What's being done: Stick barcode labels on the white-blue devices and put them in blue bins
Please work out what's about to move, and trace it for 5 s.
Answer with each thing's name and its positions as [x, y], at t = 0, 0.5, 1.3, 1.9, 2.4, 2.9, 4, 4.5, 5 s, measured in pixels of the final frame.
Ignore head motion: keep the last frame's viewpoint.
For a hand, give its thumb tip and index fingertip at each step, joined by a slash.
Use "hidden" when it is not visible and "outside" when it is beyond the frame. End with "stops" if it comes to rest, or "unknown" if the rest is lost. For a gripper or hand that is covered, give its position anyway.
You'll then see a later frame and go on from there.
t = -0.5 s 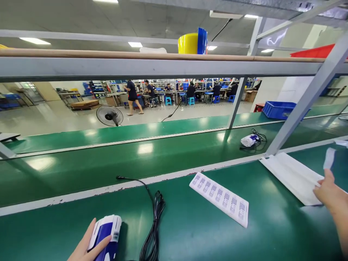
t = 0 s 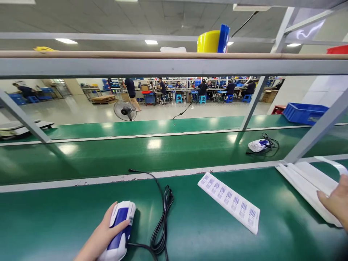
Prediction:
white-blue device with black cord: [119, 228] [123, 237] outside [125, 259] [114, 258] [125, 257] stops
barcode label: [332, 164] [183, 166] [84, 225] hidden hidden outside outside outside outside
left hand: [126, 215]/[116, 202] [105, 242]/[102, 216] outside outside outside outside outside outside outside
right hand: [309, 182]/[339, 176] [158, 226]/[165, 190] outside/[105, 229] unknown

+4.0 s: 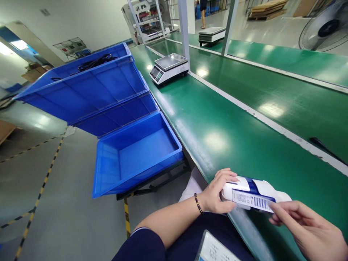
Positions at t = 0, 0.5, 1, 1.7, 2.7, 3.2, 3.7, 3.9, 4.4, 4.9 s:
left hand: [238, 208]/[239, 182] [235, 200]/[240, 183] [234, 187]/[239, 184] [229, 184]/[240, 183] [228, 184]/[239, 182] [231, 187]/[239, 183] [238, 191]/[238, 183] [243, 207]/[239, 183] [239, 213]/[238, 182] [239, 214]/[238, 183]
right hand: [271, 207]/[271, 209] [272, 206]/[273, 212] [272, 206]/[274, 212] [272, 207]/[273, 210] [272, 207]/[274, 211] [272, 206]/[275, 211] [271, 204]/[274, 212] [270, 204]/[272, 212] [275, 219]/[275, 218] [282, 208]/[283, 215]

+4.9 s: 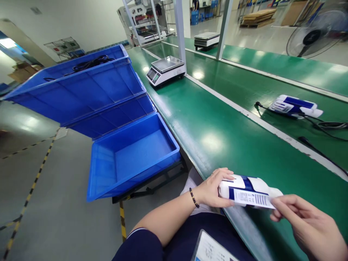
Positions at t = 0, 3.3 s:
barcode label: [254, 199] [260, 207]
right hand: [274, 203]/[276, 209] [282, 213]/[279, 213]

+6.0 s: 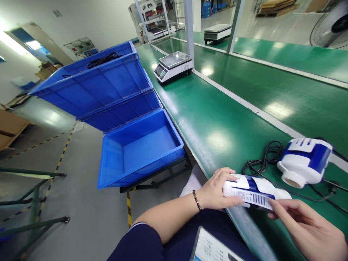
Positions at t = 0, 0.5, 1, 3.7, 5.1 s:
white-blue device with black cord: [254, 191] [256, 193] [247, 190] hidden hidden
left hand: [244, 204]/[238, 180] [241, 212]/[237, 181] [238, 208]/[235, 180] [236, 135]/[242, 129] outside
right hand: [272, 204]/[273, 205] [259, 195]/[260, 183] [239, 186]/[245, 167] unknown

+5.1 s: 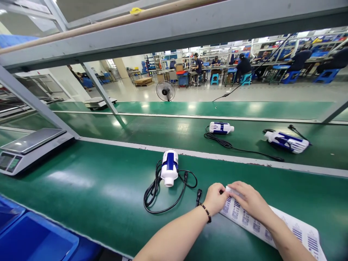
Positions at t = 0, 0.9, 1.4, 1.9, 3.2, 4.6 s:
white-blue device with black cord: [221, 128] [221, 128] [221, 128] [221, 128] [166, 128] [127, 186]
sheet of barcode labels: [266, 225] [269, 219] [257, 206] [256, 209] hidden hidden
barcode label: [227, 199] [225, 193] [229, 190] hidden [166, 118] [102, 166]
left hand: [228, 193]/[225, 197] [226, 185]/[225, 193] [220, 183]/[220, 190] [228, 194]/[223, 185] [173, 170]/[170, 160] [128, 203]/[124, 187]
right hand: [231, 192]/[226, 188] [230, 188]/[225, 187] [241, 198]/[237, 198] unknown

